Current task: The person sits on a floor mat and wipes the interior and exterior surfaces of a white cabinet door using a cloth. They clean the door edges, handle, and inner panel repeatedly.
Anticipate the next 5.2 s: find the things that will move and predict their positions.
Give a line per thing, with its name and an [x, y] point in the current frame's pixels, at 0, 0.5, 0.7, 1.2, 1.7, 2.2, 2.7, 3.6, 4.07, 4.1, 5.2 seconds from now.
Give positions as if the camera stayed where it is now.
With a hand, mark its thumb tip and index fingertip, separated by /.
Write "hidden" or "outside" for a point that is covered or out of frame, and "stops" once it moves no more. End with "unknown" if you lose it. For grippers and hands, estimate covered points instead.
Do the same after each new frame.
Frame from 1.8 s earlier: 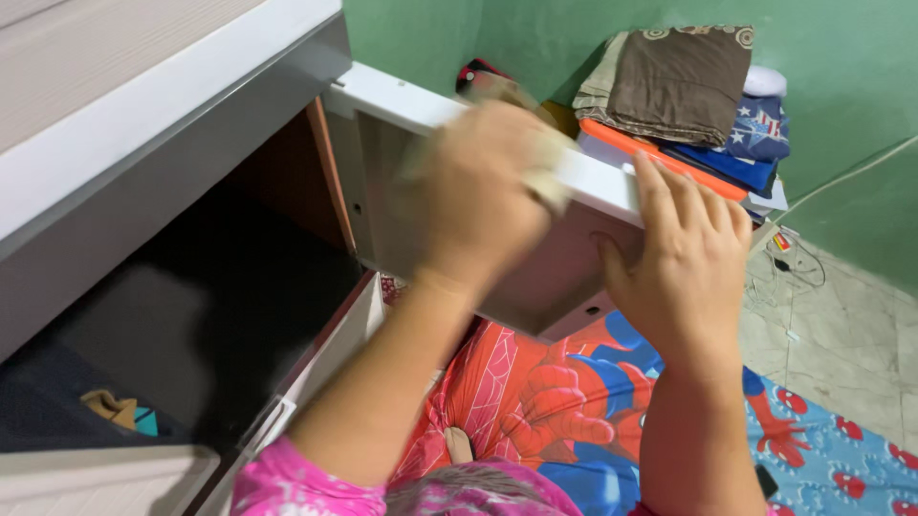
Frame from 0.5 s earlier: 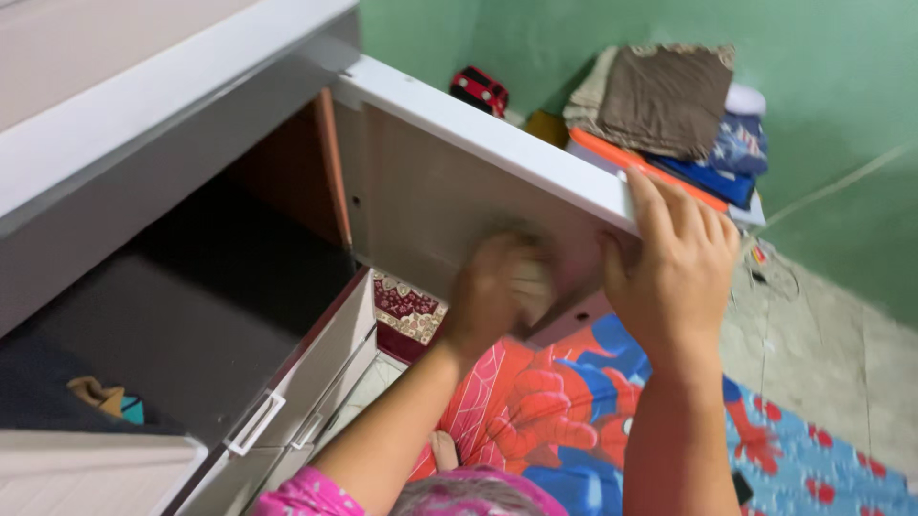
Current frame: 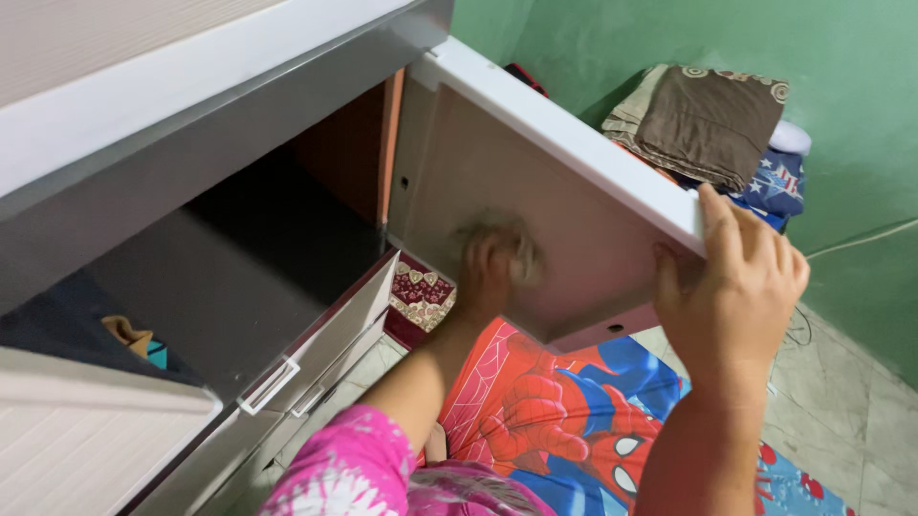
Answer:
beige cleaning cloth: [509, 251] [473, 207] [445, 263] [412, 183] [455, 122] [464, 146] [442, 220] [536, 152] [650, 179] [633, 156] [818, 292]
white cabinet door: [538, 215] [535, 209] [533, 218] [530, 214] [534, 210] [543, 214] [541, 220] [551, 230] [543, 223] [540, 223] [580, 219]
left hand: [509, 255]/[508, 233] [476, 221]/[462, 172] [445, 249]/[429, 215] [418, 209]/[419, 175] [461, 143]/[457, 97] [445, 180]/[446, 138] [439, 239]/[429, 225] [519, 198]/[501, 159] [637, 193]/[649, 175] [621, 177]/[630, 156] [739, 268]/[744, 175]
right hand: [662, 249]/[709, 195] [669, 247]/[711, 203] [671, 253]/[713, 208] [673, 257]/[714, 214] [678, 253]/[720, 213] [680, 260]/[719, 214] [671, 255]/[708, 210] [683, 260]/[716, 215] [676, 263]/[721, 207] [674, 263]/[724, 206] [757, 284]/[790, 247]

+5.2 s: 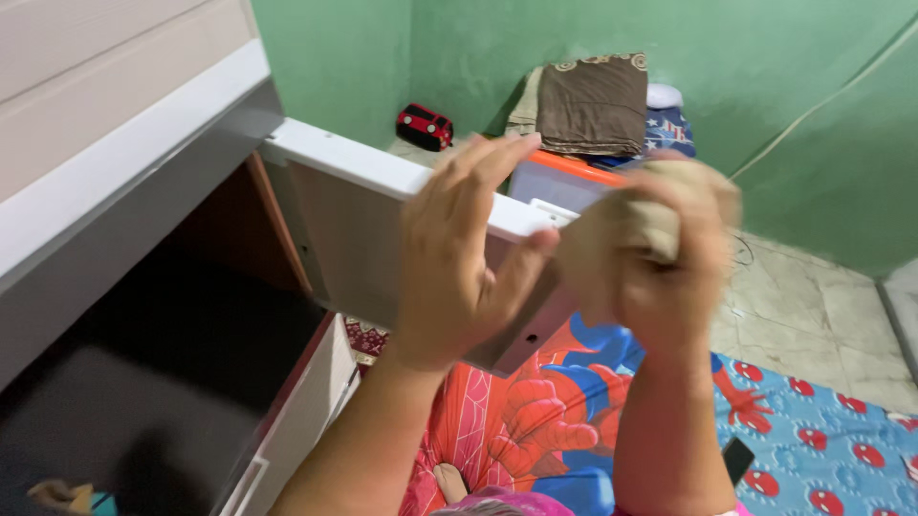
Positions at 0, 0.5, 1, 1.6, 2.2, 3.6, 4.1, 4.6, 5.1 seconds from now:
beige cleaning cloth: [638, 229] [645, 259] [641, 272] [625, 296] [626, 272] [531, 360] [590, 276] [613, 242] [600, 244]
white cabinet door: [409, 244] [425, 241] [424, 237] [425, 239] [440, 222] [442, 219] [420, 204] [404, 224] [401, 224]
left hand: [549, 239]/[527, 158] [555, 228]/[535, 181] [562, 224]/[544, 179] [557, 226]/[563, 184] [572, 233]/[569, 209] [579, 252]/[576, 198] [595, 297]/[556, 222] [594, 305]/[551, 235] [589, 308]/[552, 232]
right hand: [597, 239]/[602, 201] [647, 217]/[630, 216] [647, 259]/[645, 231] [619, 283]/[632, 254] [612, 269]/[622, 230] [533, 342]/[535, 322] [575, 276]/[574, 251] [612, 250]/[600, 266] [613, 245]/[600, 256]

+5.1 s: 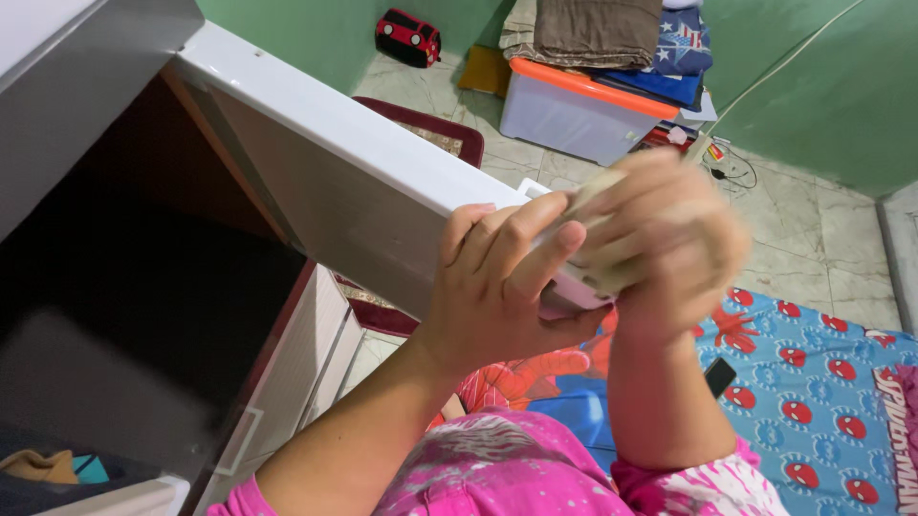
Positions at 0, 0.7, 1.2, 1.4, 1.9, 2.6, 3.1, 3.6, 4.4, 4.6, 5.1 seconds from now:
beige cleaning cloth: [631, 229] [641, 258] [639, 259] [652, 236] [550, 217] [243, 302] [241, 174] [290, 240] [203, 96] [241, 245] [145, 347]
white cabinet door: [370, 201] [369, 192] [374, 194] [386, 200] [325, 242] [205, 260] [196, 257] [206, 246] [214, 247] [216, 236] [174, 232]
left hand: [608, 303]/[572, 220] [602, 307]/[574, 228] [605, 312]/[573, 233] [604, 310]/[575, 233] [505, 428]/[467, 347] [221, 430]/[74, 429] [226, 428]/[77, 427] [222, 436]/[69, 445] [237, 441]/[76, 459] [220, 418]/[43, 476] [136, 472]/[55, 448]
right hand: [650, 232]/[629, 243] [610, 255]/[609, 268] [609, 259]/[608, 270] [683, 212]/[647, 250] [628, 166]/[585, 171] [228, 328]/[200, 332] [208, 207]/[163, 228] [236, 143]/[196, 126] [186, 150]/[134, 119] [143, 303]/[89, 316] [126, 381]/[59, 355]

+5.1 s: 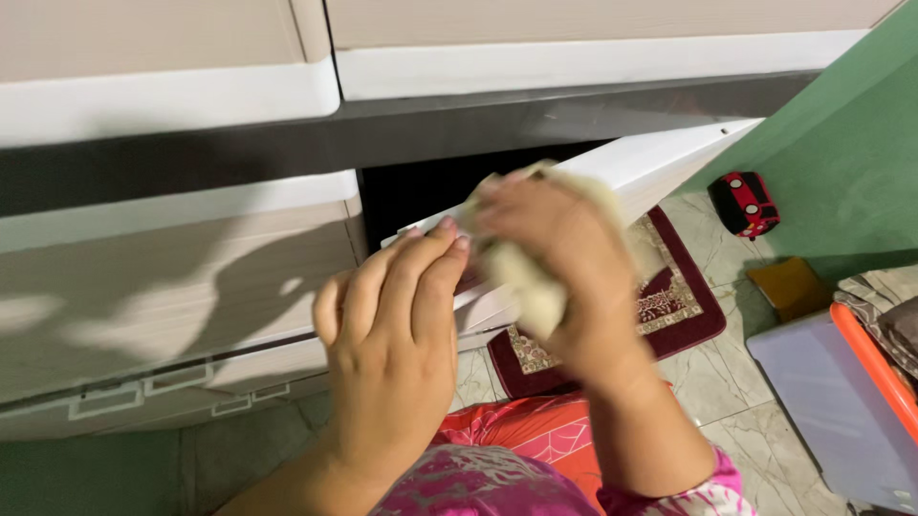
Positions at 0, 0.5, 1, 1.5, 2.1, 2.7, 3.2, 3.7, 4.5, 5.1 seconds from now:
beige cleaning cloth: [545, 251] [558, 233] [506, 306] [492, 308] [725, 415] outside outside [906, 298] [709, 230] [610, 261]
white cabinet door: [588, 208] [587, 211] [563, 211] [566, 216] [639, 300] [733, 314] [786, 356] [761, 340] [751, 340] [744, 343]
left hand: [449, 291]/[458, 245] [466, 283]/[465, 246] [455, 276]/[456, 237] [456, 260]/[462, 232] outside/[682, 498] outside/[866, 445] outside [862, 278]/[905, 261] [672, 245]/[726, 217] [588, 260]/[601, 235]
right hand: [513, 253]/[519, 214] [535, 251]/[521, 216] [481, 307]/[496, 287] [484, 318]/[492, 295] [704, 416]/[708, 391] outside outside outside outside outside

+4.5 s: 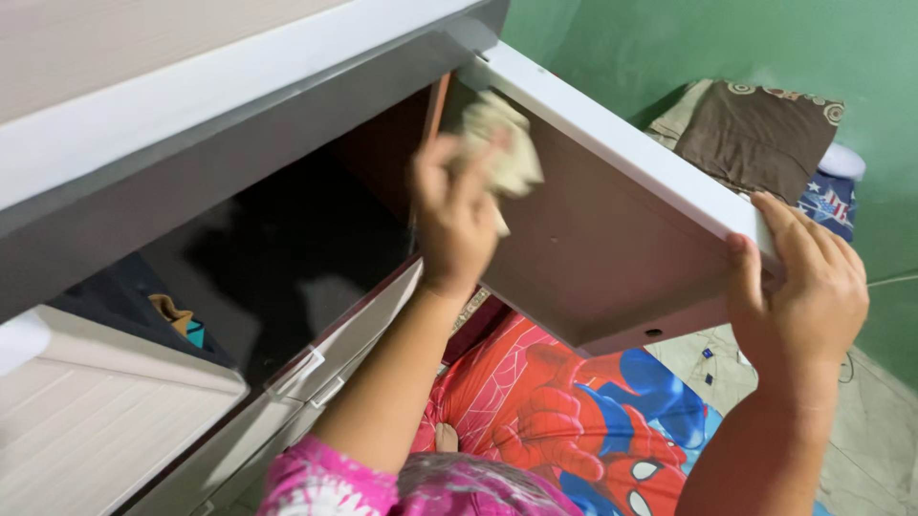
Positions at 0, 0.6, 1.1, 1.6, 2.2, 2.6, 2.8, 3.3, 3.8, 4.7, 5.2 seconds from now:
beige cleaning cloth: [502, 151] [458, 211] [440, 234] [472, 242] [528, 303] [537, 369] [673, 380] [540, 359] [456, 245] [486, 174] [493, 185]
left hand: [484, 177]/[506, 134] [441, 220]/[437, 193] [440, 245]/[443, 220] [467, 250]/[473, 232] [519, 323]/[526, 313] [543, 344]/[545, 340] [621, 379]/[609, 342] [545, 334]/[498, 323] [453, 257]/[462, 236] [487, 211]/[482, 186] [495, 223]/[478, 192]
right hand: [739, 232]/[758, 209] [729, 237]/[752, 213] [725, 238]/[747, 211] [717, 234]/[741, 207] [721, 235]/[746, 213] [719, 239]/[742, 215] [711, 237]/[739, 215] [709, 238]/[739, 213] [712, 244]/[745, 213] stops

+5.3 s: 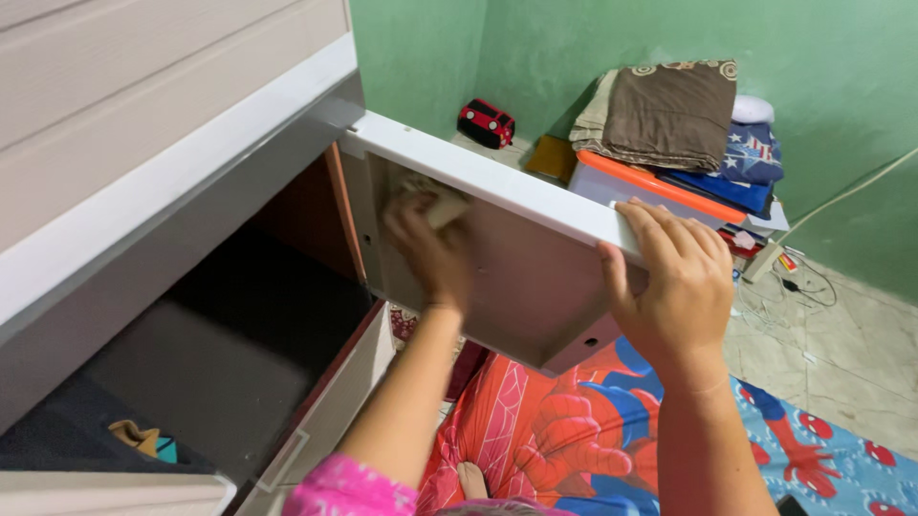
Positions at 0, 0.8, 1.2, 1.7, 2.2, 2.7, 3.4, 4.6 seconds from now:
beige cleaning cloth: [436, 205] [583, 289] [565, 273] [432, 155] [474, 154] [504, 163] [543, 200] [496, 155]
left hand: [444, 239]/[413, 216] [590, 322]/[597, 297] [576, 305]/[583, 275] [502, 182]/[510, 166] [484, 173]/[502, 153] [512, 189]/[531, 176] [571, 209]/[586, 194] [483, 178]/[508, 162]

